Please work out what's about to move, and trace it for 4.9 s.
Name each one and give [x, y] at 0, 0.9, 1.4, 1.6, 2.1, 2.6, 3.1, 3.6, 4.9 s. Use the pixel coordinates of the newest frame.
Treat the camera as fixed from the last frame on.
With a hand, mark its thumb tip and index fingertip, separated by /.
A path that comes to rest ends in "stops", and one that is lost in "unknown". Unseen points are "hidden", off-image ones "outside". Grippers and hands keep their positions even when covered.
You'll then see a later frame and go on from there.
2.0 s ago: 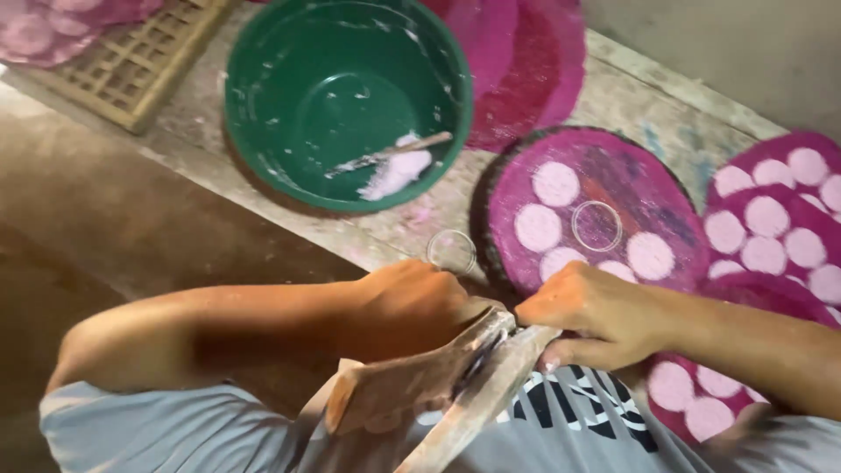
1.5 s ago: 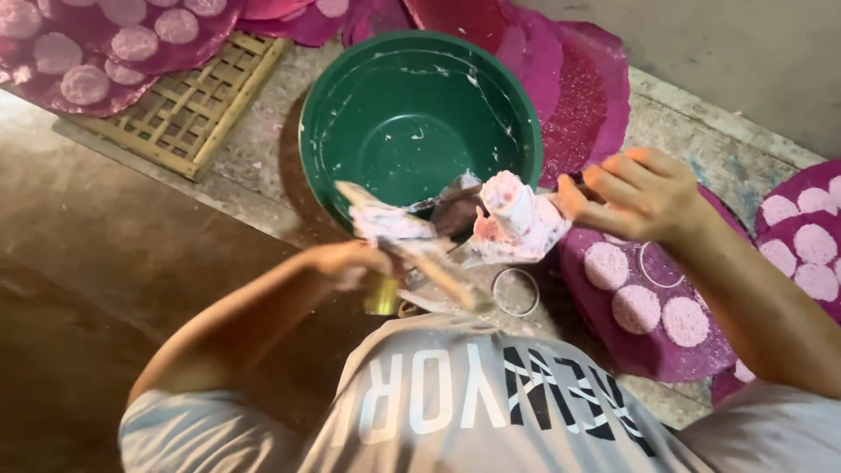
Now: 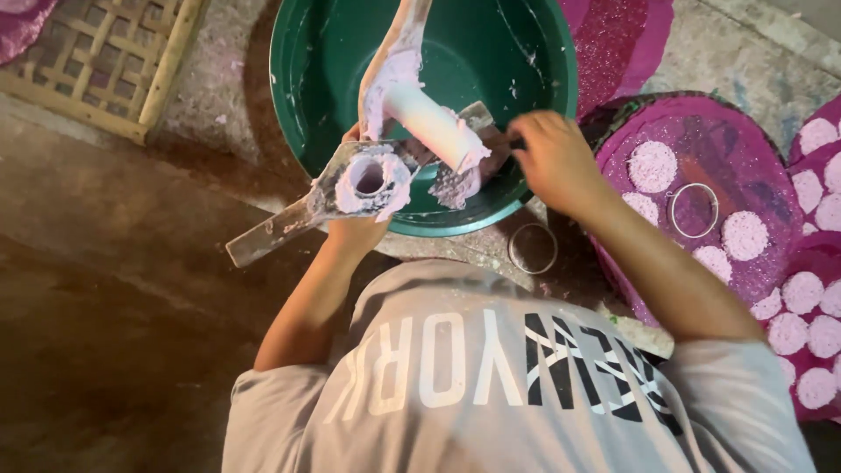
wooden dough press with brass cylinder: [384, 151] [403, 154] [363, 120] [397, 146] [412, 153] [414, 157] [408, 148] [415, 138] [318, 22]
wooden-handled spatula: [498, 149] [504, 169] [507, 180] [539, 162] [462, 186] [465, 191] [456, 186] hidden [464, 165]
left hand: [401, 175]/[378, 132] [408, 149]/[377, 114] [382, 123]/[347, 80] [419, 159]/[403, 106] [435, 191]/[424, 160] [434, 187]/[424, 137] [433, 175]/[414, 108] [441, 171]/[434, 109] [350, 73]/[315, 19]
right hand: [517, 156]/[512, 133] [545, 164]/[547, 167] [563, 191]/[543, 175] [586, 178]/[556, 163] [518, 204]/[511, 195] [515, 207]/[513, 197] [494, 202]/[490, 184] [476, 190]/[473, 164] [503, 184]/[487, 167]

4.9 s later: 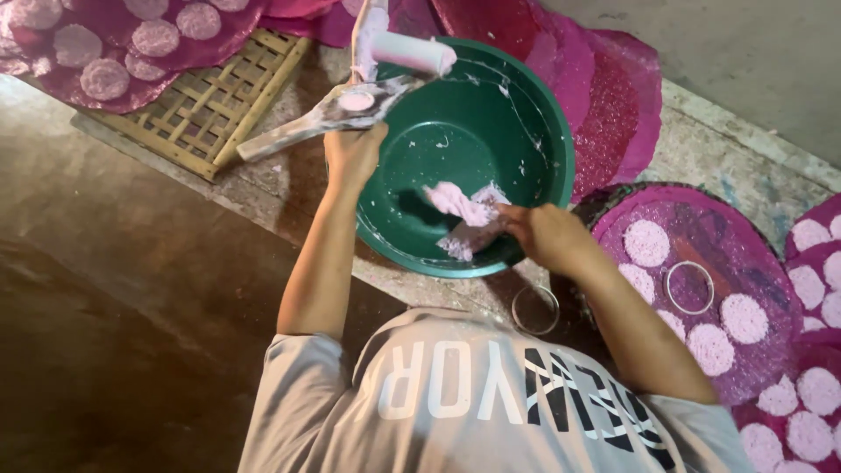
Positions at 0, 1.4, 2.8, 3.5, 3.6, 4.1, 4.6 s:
wooden dough press with brass cylinder: [364, 85] [780, 311] [724, 261] [718, 259] [719, 260] [775, 271] outside
wooden-handled spatula: [476, 210] [529, 182] stops
thin white ring mold: [690, 288] [690, 288] [690, 288] [690, 288] [690, 288] [690, 288] [715, 264]
left hand: [384, 125]/[362, 83] [697, 196]/[781, 169] [660, 162]/[677, 174] [658, 161]/[669, 172] [658, 165]/[675, 177] [657, 251]/[679, 219] [665, 298]/[708, 230]
right hand: [510, 227]/[496, 213] outside/[753, 371] [769, 290]/[739, 324] [763, 292]/[732, 326] [761, 292]/[733, 333] [840, 351]/[757, 320] outside

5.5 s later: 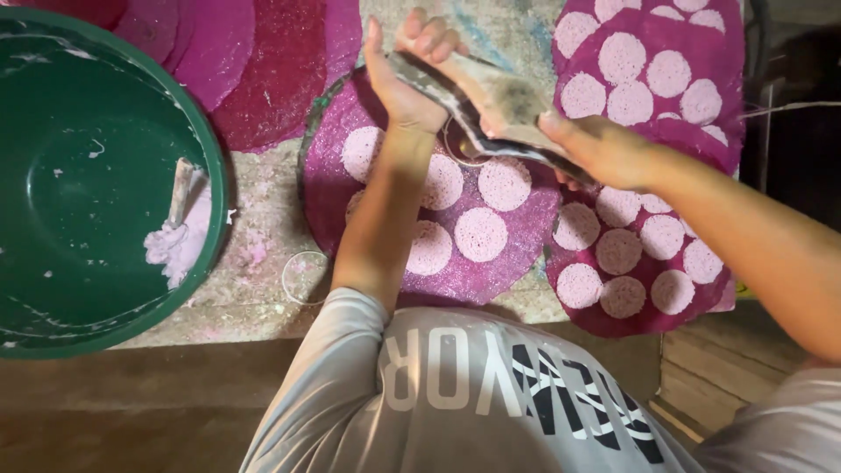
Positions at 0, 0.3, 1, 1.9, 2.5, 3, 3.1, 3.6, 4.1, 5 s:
wooden dough press with brass cylinder: [502, 112] [494, 120] [492, 110] [511, 91] [674, 171] [513, 228] [444, 295] outside [23, 399] [27, 322]
thin white ring mold: [470, 138] [470, 138] [470, 138] [470, 138] [468, 122] [405, 116] stops
left hand: [367, 21]/[411, 34] [382, 48]/[404, 61] [394, 28]/[414, 43] [453, 80]/[458, 42] [470, 159]/[467, 59] [478, 239]/[507, 183] [477, 337]/[504, 296] outside [58, 450]/[102, 399] [83, 330]/outside
right hand: [550, 120]/[562, 177] [532, 128]/[550, 176] [532, 121]/[545, 168] [562, 140]/[529, 143] [674, 242]/[614, 222] [548, 293]/[563, 255] [514, 349]/[547, 291] outside/[374, 443] [5, 279]/outside [62, 365]/[45, 344]

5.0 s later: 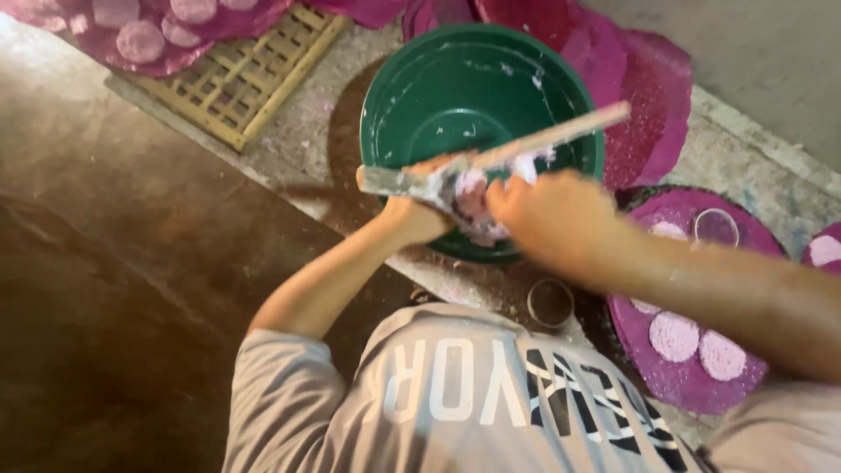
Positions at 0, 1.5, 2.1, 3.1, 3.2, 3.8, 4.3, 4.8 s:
wooden dough press with brass cylinder: [467, 177] [428, 122] [435, 157] [430, 116] [450, 116] [431, 133] [464, 95] [506, 175]
wooden-handled spatula: hidden [477, 189] [504, 197] [494, 173] [494, 146] [589, 88] [529, 124] [552, 217]
left hand: [475, 204]/[477, 156] [440, 143]/[414, 99] [452, 191]/[439, 145] [443, 144]/[427, 101] [452, 140]/[440, 97] [415, 196]/[432, 163] [473, 155]/[472, 133] [493, 243]/[510, 218]
right hand: [517, 210]/[510, 194] [508, 218]/[496, 190] [576, 221]/[562, 207] [526, 213]/[515, 174] [522, 200]/[514, 166] [649, 122]/[632, 86] [542, 152]/[540, 121] [601, 189]/[610, 115]

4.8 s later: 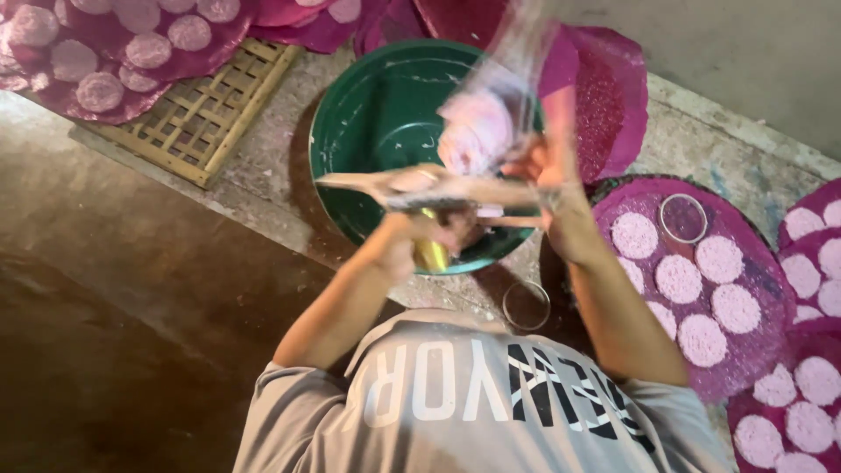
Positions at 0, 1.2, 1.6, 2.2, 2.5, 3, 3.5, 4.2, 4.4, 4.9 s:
wooden dough press with brass cylinder: [447, 177] [773, 329] [827, 332] [809, 333] [816, 337] [779, 307] [712, 283] [675, 265] [684, 253] [666, 259]
thin white ring mold: [682, 218] [682, 218] [682, 218] [682, 218] [682, 218] [623, 268] stops
magenta mesh sheet with dough rounds: [679, 280] [679, 280] [652, 280] [679, 295] [675, 273] [707, 255] stops
round dark-rimmed tray: [677, 277] [677, 277] [636, 279] [650, 300] [642, 281] [656, 284] stops
left hand: [448, 245]/[461, 218] [623, 210]/[629, 178] [532, 232]/[534, 221] [552, 279]/[547, 262] [541, 281]/[525, 242] [595, 302]/[591, 231] [636, 206]/[673, 190] [585, 191]/[607, 194] [598, 176]/[621, 184] [597, 181]/[611, 186]
right hand: [532, 180]/[535, 106] [716, 408]/[694, 354] [752, 401]/[741, 345] [734, 396]/[726, 345] [737, 398]/[736, 354] [729, 378]/[707, 341] [749, 331]/[686, 348] [706, 298]/[687, 348] [709, 289]/[697, 333] [695, 292]/[677, 335]

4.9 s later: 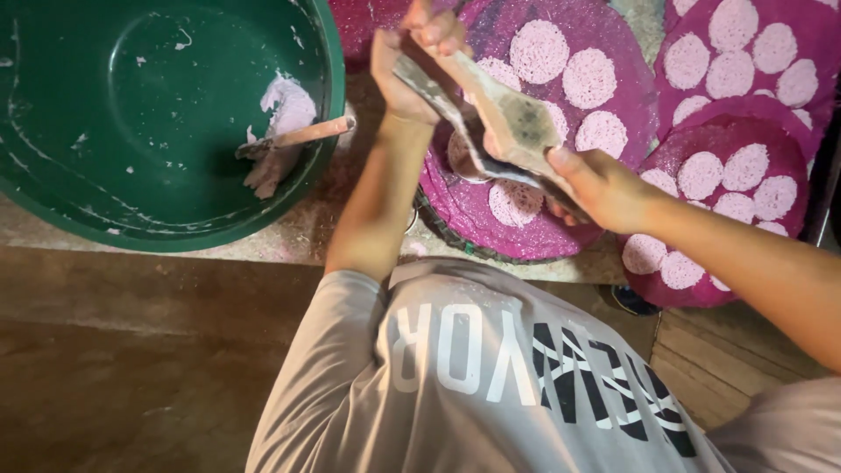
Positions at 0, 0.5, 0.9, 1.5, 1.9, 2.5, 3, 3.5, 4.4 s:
wooden dough press with brass cylinder: [510, 129] [512, 109] [547, 95] outside outside stops
thin white ring mold: [473, 154] [473, 154] [473, 154] [401, 212] [383, 238] hidden hidden hidden [367, 233]
magenta mesh sheet with dough rounds: [541, 126] [541, 126] [541, 126] [541, 126] [541, 126] [545, 148] [693, 169] outside [758, 65]
left hand: [399, 30]/[419, 32] [392, 14]/[417, 14] [450, 131]/[425, 63] [422, 239]/[371, 183] [391, 233]/[369, 196] [417, 104]/[404, 87] [460, 78]/[466, 71] [649, 37]/[671, 15] [352, 192]/[339, 170]
right hand: [559, 147]/[553, 196] [551, 133]/[552, 171] [603, 165]/[545, 134] unknown

